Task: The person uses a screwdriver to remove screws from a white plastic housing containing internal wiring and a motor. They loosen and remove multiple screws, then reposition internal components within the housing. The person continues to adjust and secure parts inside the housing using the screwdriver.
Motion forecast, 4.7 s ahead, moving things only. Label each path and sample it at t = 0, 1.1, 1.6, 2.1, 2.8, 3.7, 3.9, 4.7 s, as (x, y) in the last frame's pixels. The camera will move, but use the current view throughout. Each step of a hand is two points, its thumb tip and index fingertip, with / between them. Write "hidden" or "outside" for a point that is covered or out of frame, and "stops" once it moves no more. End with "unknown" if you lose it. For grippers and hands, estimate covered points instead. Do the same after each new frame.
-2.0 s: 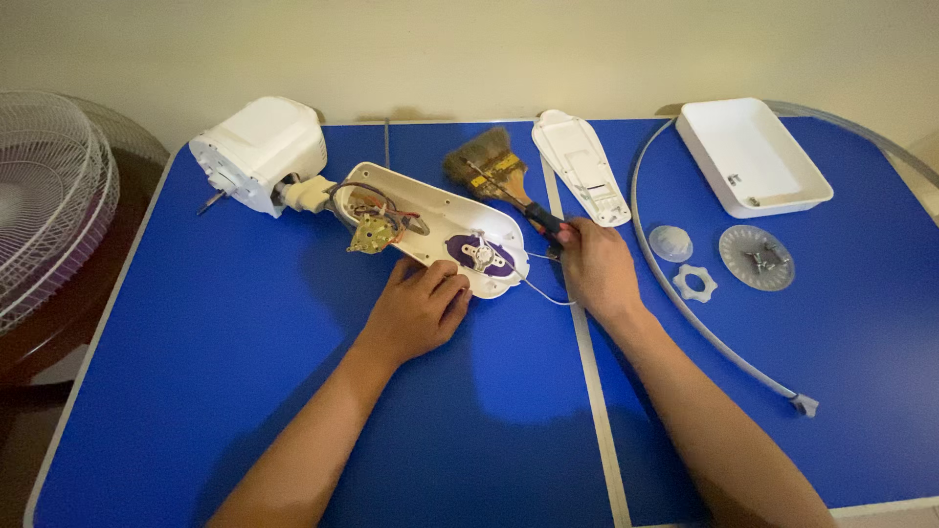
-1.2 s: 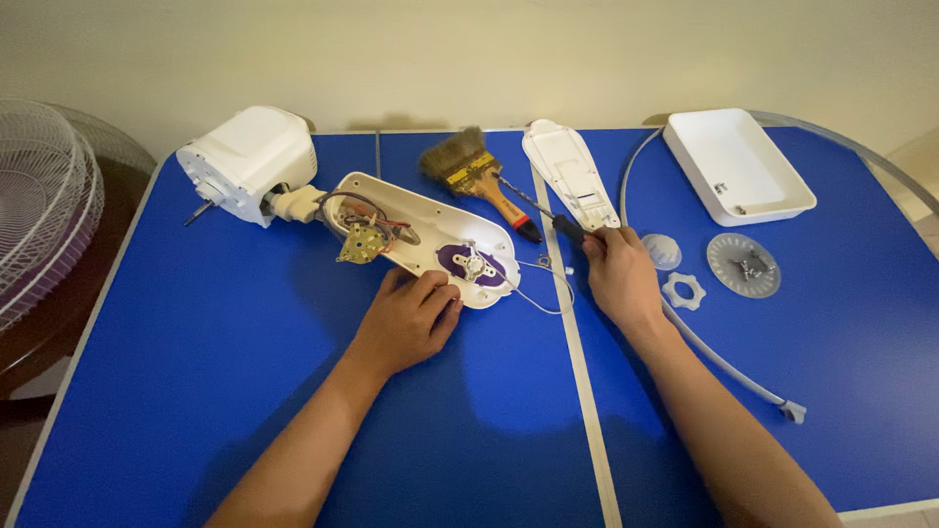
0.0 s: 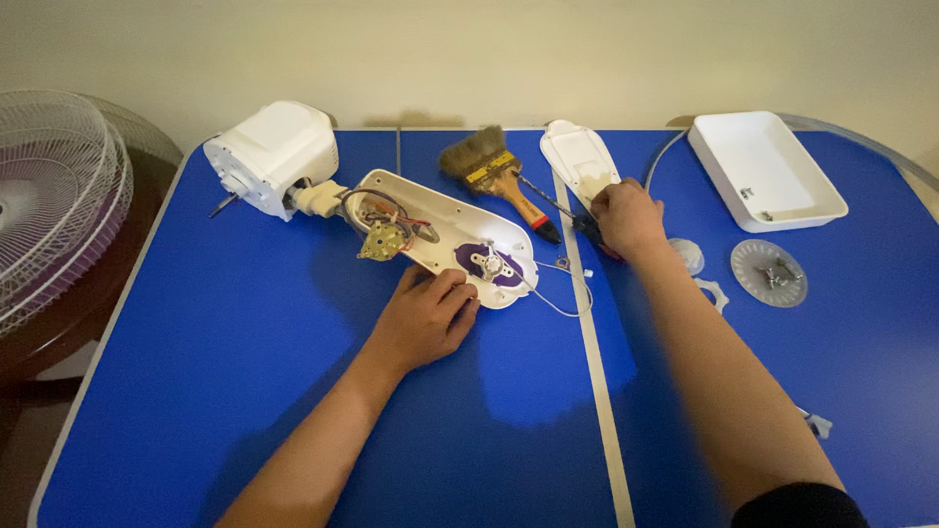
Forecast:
right hand: (596, 209)/(596, 207) (596, 208)/(600, 208) (598, 200)/(596, 196) (596, 205)/(596, 206) (539, 245)/(535, 235) (519, 279)/(514, 270) stops

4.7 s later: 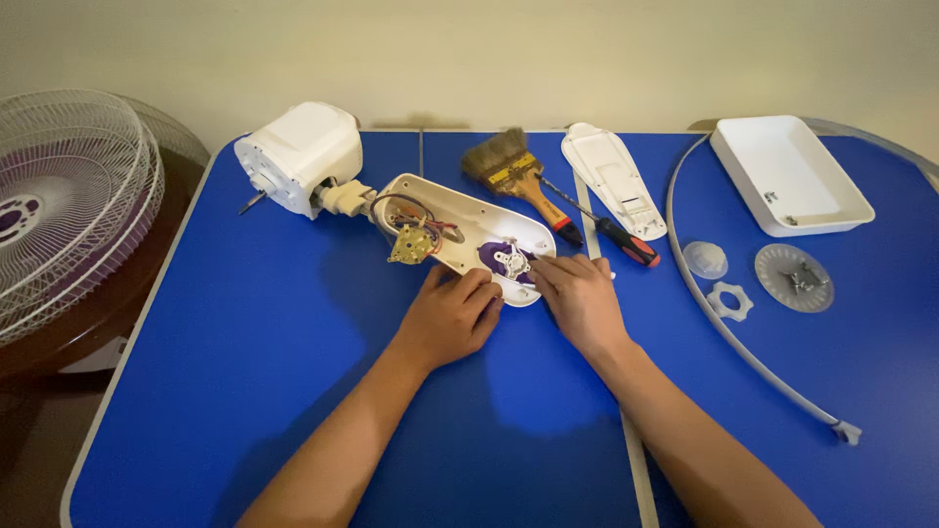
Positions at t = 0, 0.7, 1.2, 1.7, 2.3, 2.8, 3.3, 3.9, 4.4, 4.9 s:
screwdriver with black and red handle: (599, 223) (599, 223) (598, 223) (615, 209) (651, 260) (642, 261) (637, 262) (613, 274) (612, 278) (608, 270)
right hand: (535, 281)/(534, 267) (532, 283)/(533, 263) (610, 255)/(635, 236) (638, 228)/(653, 222) (721, 235)/(712, 247) (710, 235)/(703, 247) (700, 234)/(697, 245) (656, 260)/(674, 261) (665, 274)/(669, 252) (676, 266)/(669, 251)

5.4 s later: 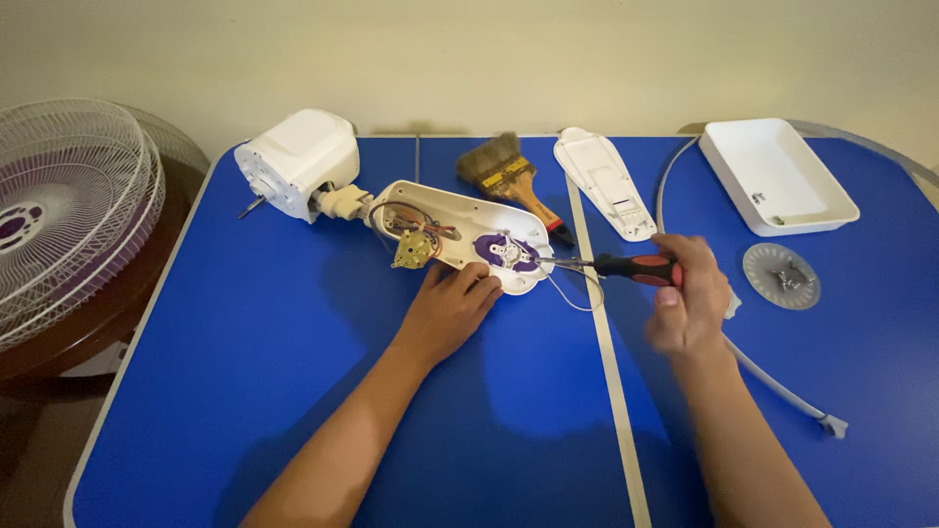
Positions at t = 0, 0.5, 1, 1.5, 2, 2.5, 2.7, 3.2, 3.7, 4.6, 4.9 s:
screwdriver with black and red handle: (602, 264) (603, 266) (593, 272) stops
right hand: (663, 265)/(661, 236) (665, 261)/(658, 244) (644, 276)/(642, 254) (649, 269)/(648, 240) (638, 272)/(639, 254) (632, 276)/(636, 266) (630, 277)/(643, 268) (644, 290)/(641, 266) (651, 280)/(644, 256) (639, 279)/(641, 265) (640, 294)/(643, 253)

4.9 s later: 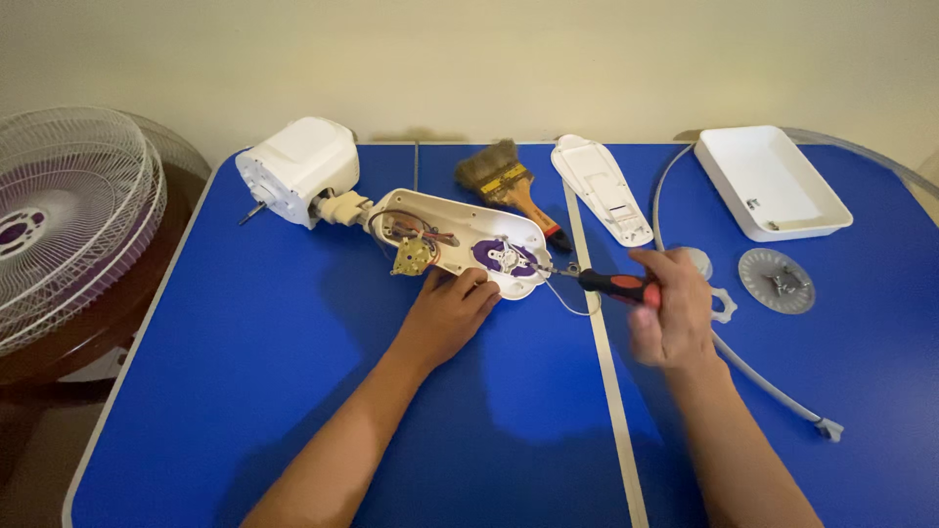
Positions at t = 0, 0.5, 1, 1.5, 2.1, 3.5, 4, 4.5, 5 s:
right hand: (636, 296)/(638, 256) (640, 283)/(638, 259) (637, 289)/(633, 254) (632, 283)/(629, 249) (632, 283)/(634, 245) (615, 284)/(627, 266) (611, 272)/(628, 273) (628, 270)/(646, 247) (611, 300)/(634, 275)

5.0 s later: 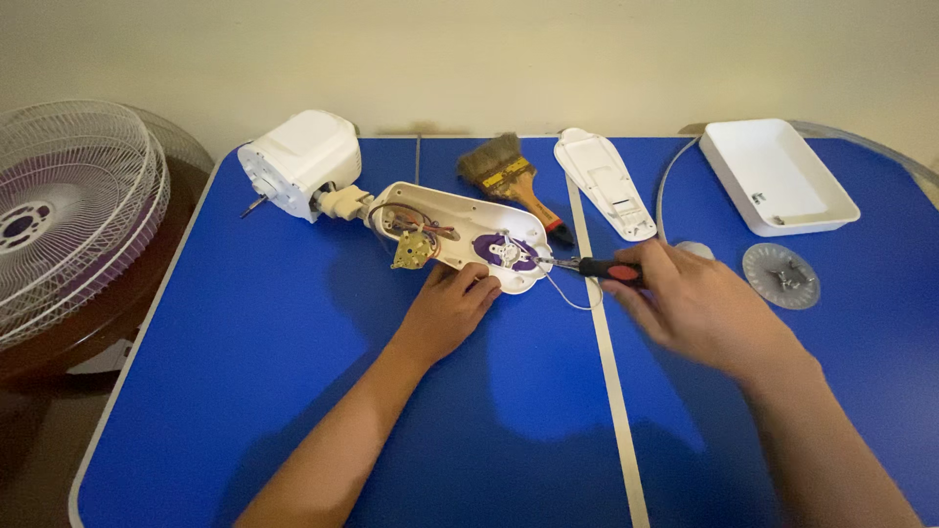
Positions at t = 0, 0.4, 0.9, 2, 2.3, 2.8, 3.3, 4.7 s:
screwdriver with black and red handle: (585, 267) (570, 275) (567, 279) (589, 223) (585, 230) (572, 223) stops
right hand: (612, 295)/(636, 270) (592, 300)/(620, 281) (588, 288)/(618, 279) (609, 260)/(617, 236) (598, 272)/(607, 246) (626, 225)/(621, 214) (615, 219)/(614, 215) (551, 218)/(550, 208)

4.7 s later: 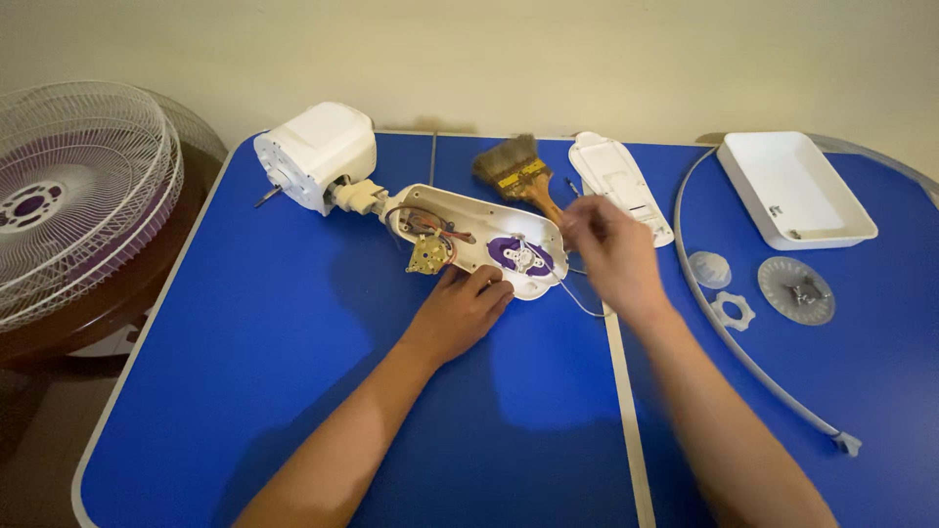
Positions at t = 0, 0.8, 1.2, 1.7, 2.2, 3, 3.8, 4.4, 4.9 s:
right hand: (568, 224)/(567, 213) (523, 285)/(519, 275) (523, 286)/(515, 267) (536, 266)/(534, 253) (508, 263)/(513, 255) (508, 259)/(511, 253) (506, 262)/(511, 247) (525, 266)/(521, 254) (516, 264)/(512, 255)

